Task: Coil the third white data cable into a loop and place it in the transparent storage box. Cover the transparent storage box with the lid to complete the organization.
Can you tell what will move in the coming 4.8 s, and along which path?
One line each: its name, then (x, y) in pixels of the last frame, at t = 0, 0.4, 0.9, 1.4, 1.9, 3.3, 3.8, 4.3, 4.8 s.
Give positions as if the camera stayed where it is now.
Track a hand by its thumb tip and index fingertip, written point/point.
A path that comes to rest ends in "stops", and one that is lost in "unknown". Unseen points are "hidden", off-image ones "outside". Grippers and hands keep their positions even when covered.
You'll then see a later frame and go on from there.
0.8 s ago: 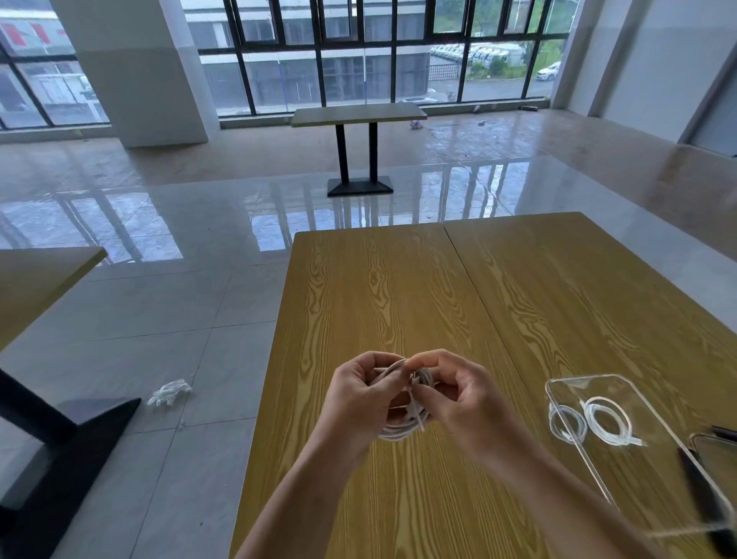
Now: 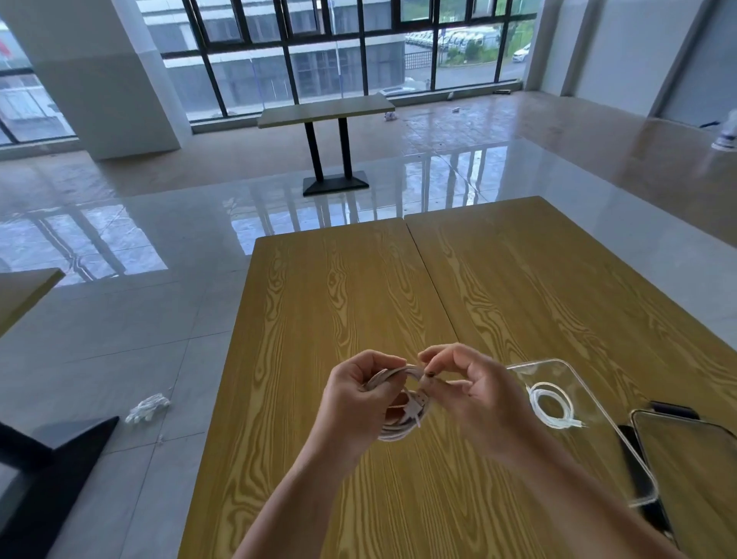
white coiled data cable: (398, 403) (475, 396) (525, 393) (570, 421) (575, 447) (559, 462) stops
left hand: (404, 375)/(410, 371) (475, 371)/(477, 365) (528, 367)/(522, 358) (558, 412)/(551, 405) (551, 436)/(567, 442) (543, 427)/(553, 435) (557, 370)/(564, 373) (662, 387)/(666, 388) (674, 402)/(662, 397)
right hand: (419, 381)/(424, 380) (506, 365)/(509, 366) (551, 380)/(543, 371) (603, 419)/(595, 408) (609, 439)/(595, 451) (612, 426)/(601, 445) outside/(704, 439) outside outside

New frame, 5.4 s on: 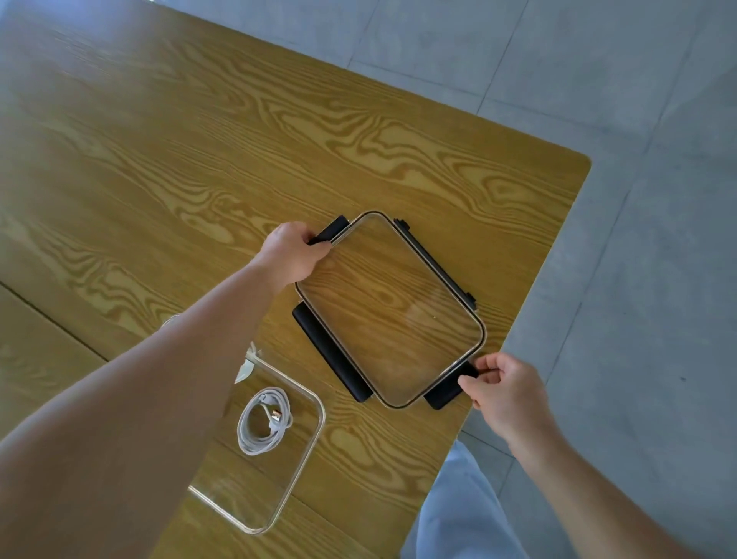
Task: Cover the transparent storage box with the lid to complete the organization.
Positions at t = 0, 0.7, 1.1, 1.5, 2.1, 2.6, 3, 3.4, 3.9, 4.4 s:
transparent lid with black latches: (389, 309) (372, 298) (281, 347) (215, 415) (221, 427) (220, 427) (223, 425) (224, 426) (224, 424) (217, 431)
left hand: (326, 239)/(317, 245) (281, 222)/(275, 229) (161, 286)/(168, 295) (96, 362)/(111, 369) (116, 373)/(129, 378) (124, 366)/(111, 344) (120, 374)/(140, 362) (123, 373)/(143, 357) (121, 449)/(96, 426) (172, 494)/(142, 476)
right hand: (459, 378)/(469, 369) (478, 350)/(479, 357) (394, 381)/(404, 382) (316, 444)/(325, 444) (308, 463)/(315, 462) (306, 461)/(335, 482) (291, 464)/(312, 486) (289, 466)/(302, 490) (219, 476)/(225, 439) (249, 402)/(242, 352)

